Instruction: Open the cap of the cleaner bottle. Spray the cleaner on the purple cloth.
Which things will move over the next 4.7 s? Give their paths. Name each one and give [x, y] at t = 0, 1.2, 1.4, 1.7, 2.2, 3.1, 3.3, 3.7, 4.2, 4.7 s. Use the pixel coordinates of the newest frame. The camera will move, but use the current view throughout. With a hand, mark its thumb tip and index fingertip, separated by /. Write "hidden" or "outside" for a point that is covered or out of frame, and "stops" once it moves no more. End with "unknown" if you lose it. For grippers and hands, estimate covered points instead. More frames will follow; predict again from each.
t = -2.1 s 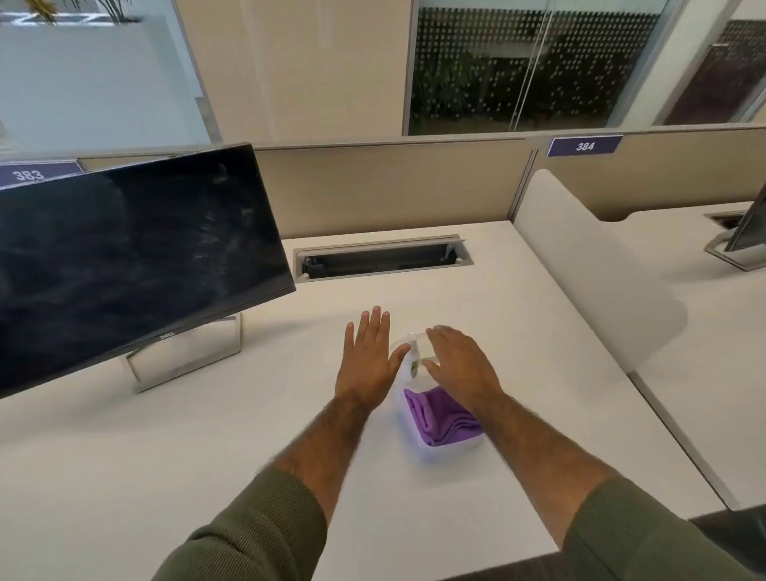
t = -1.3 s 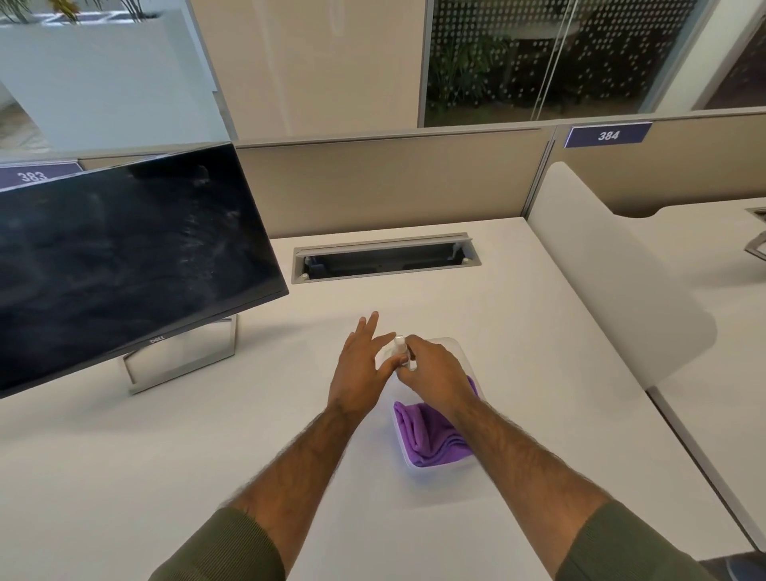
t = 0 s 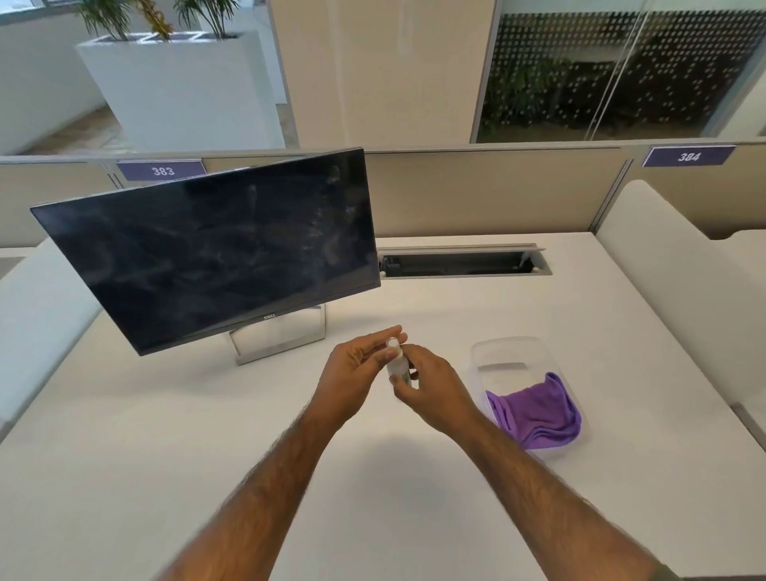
small white spray bottle: [399, 365] [434, 374] [436, 373] [439, 371] [526, 389] [643, 393] [635, 389] [626, 365] [492, 352] [372, 384]
small clear bottle cap: [393, 344] [388, 416] [386, 425] stops
purple cloth: [537, 414] [537, 414] [537, 414] [537, 414] [537, 414] [555, 420] [555, 418] [558, 379] [435, 363] [341, 370]
left hand: [396, 345]/[402, 331] [392, 424]/[395, 414] [389, 433]/[392, 421] [397, 428]/[390, 407] [446, 390]/[448, 377] [528, 403]/[517, 390] [527, 402]/[517, 393] [543, 373]/[540, 371] [423, 338]/[425, 340] [333, 329]/[354, 339]
right hand: [390, 375]/[391, 359] [430, 379]/[432, 361] [431, 379]/[433, 361] [432, 378]/[436, 359] [523, 393]/[532, 373] [628, 394]/[636, 376] [622, 390]/[631, 373] [607, 364]/[620, 348] [465, 353]/[473, 311] [361, 387]/[350, 349]

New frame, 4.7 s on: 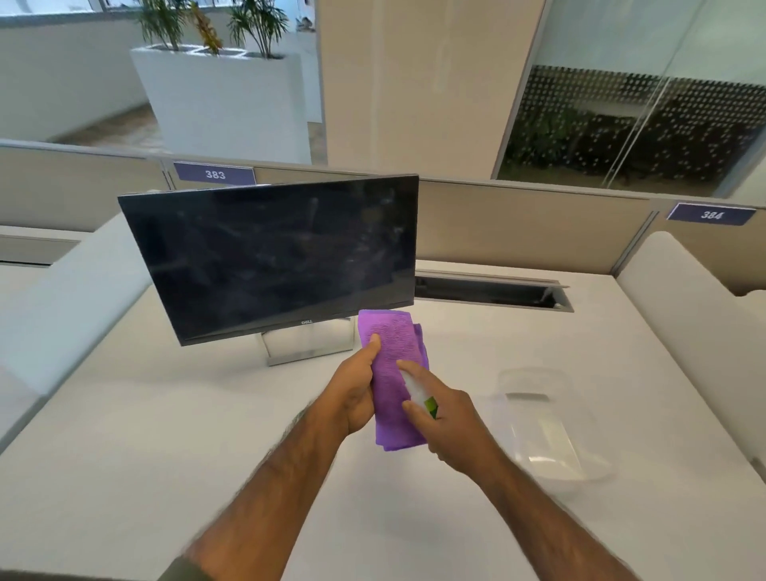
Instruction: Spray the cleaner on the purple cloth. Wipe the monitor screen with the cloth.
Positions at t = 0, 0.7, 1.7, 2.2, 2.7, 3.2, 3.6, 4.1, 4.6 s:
small white spray bottle: [420, 395] [426, 370] [433, 405] [450, 391] [470, 415] [462, 421] stops
purple cloth: [395, 379] [387, 381] [382, 364] [389, 371] [378, 380] [372, 378] [368, 378] [360, 375] [323, 369]
left hand: [378, 340]/[396, 352] [368, 340]/[388, 352] [361, 327]/[378, 339] [365, 331]/[383, 343] [356, 342]/[372, 353] [351, 341]/[369, 351] [352, 340]/[368, 350] [350, 334]/[367, 346] [329, 322]/[343, 336]
right hand: [406, 398]/[400, 360] [407, 356]/[404, 325] [424, 402]/[419, 361] [430, 392]/[440, 353] [454, 413]/[471, 407] [450, 420]/[466, 410] [454, 426]/[468, 413] [442, 371]/[443, 367] [354, 351]/[349, 345]

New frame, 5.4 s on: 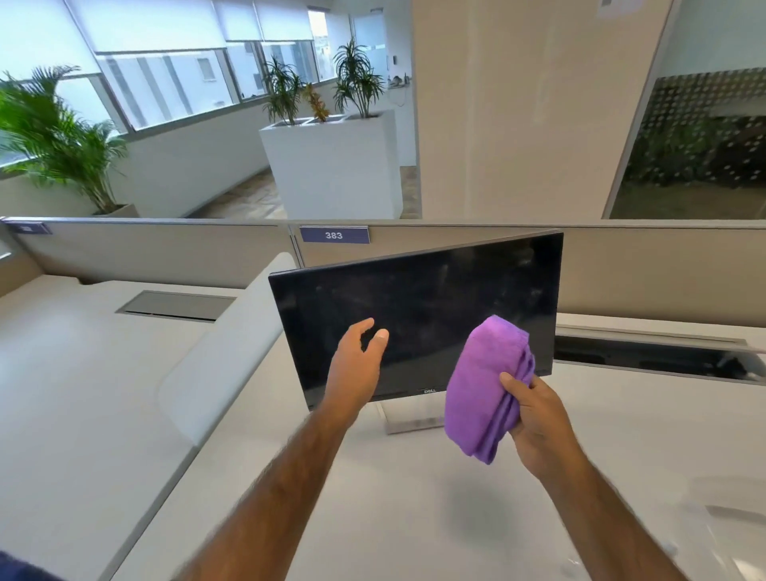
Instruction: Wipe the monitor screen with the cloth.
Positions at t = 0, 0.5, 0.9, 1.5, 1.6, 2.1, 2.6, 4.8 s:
purple cloth: [487, 387] [532, 347] [555, 287] [518, 280] [518, 277] [417, 297] [415, 292] hidden
left hand: [381, 329]/[371, 318] [317, 295]/[284, 261] [320, 299]/[305, 261] [317, 302]/[310, 267] [318, 304]/[310, 267] [317, 305]/[308, 267] [290, 313]/[264, 281] unknown
right hand: [502, 375]/[502, 369] [549, 333]/[547, 332] [541, 299]/[544, 293] [496, 292]/[522, 276] [492, 290]/[527, 270] [394, 306]/[413, 276] [384, 301]/[406, 272] unknown

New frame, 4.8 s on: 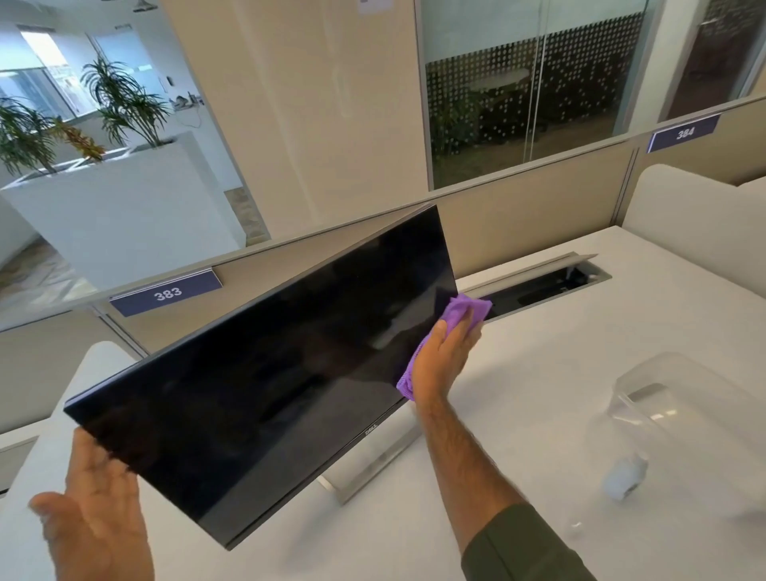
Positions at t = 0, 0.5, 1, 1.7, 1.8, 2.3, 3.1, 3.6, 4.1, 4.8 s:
purple cloth: hidden hidden hidden [235, 405] [249, 374] [258, 484] [243, 479] [243, 496] [230, 469] [258, 435]

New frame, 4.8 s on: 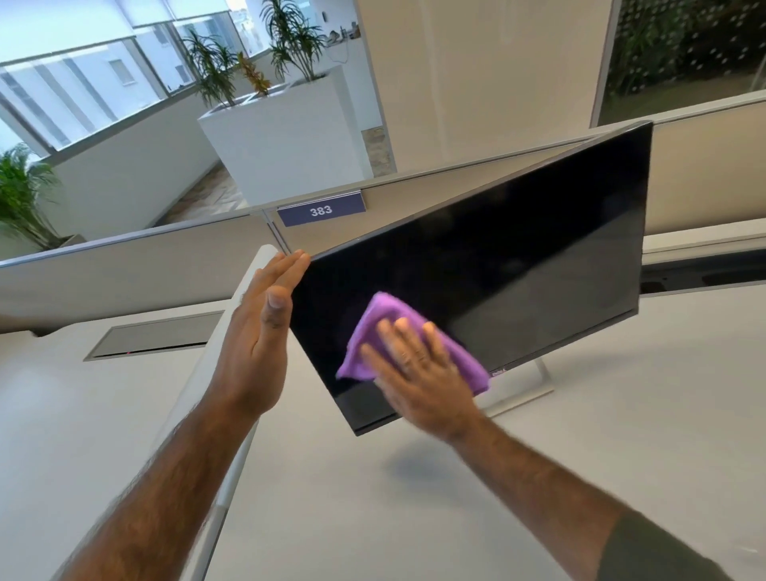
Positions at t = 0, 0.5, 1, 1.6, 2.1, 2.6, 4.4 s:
purple cloth: [401, 344] [540, 333] [513, 345] [476, 363] [447, 324] [379, 315] hidden
right hand: [387, 369]/[372, 339] [519, 333]/[552, 309] unknown

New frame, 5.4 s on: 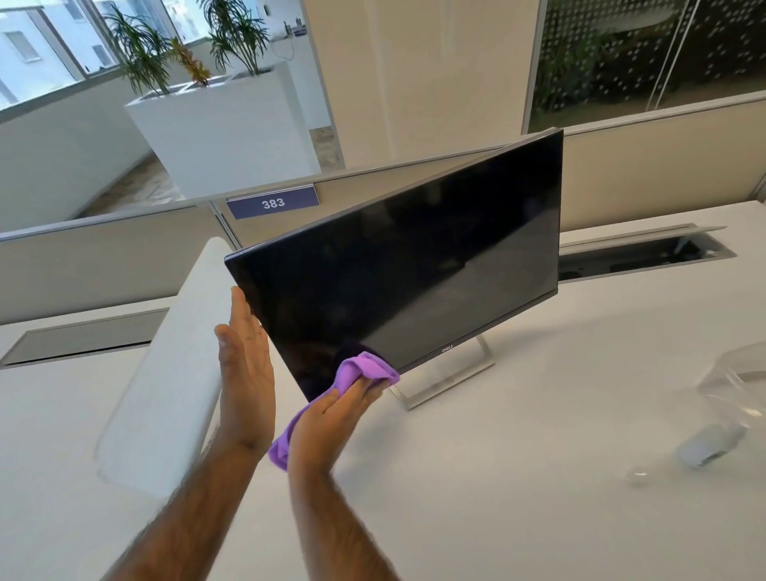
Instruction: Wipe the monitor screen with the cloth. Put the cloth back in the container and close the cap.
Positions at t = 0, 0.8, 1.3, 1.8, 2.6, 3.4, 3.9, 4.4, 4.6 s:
purple cloth: [339, 395] [399, 407] [585, 412] outside outside outside outside stops
left hand: [244, 328]/[244, 285] [336, 449]/[377, 461] [525, 423]/[515, 401] outside outside outside [658, 449]/[635, 427] [660, 492]/[634, 460] [653, 483]/[640, 466]
right hand: [340, 386]/[374, 363] [415, 371]/[418, 349] [681, 360]/[671, 350] outside outside outside outside [712, 463]/[708, 420] [713, 459]/[706, 431]

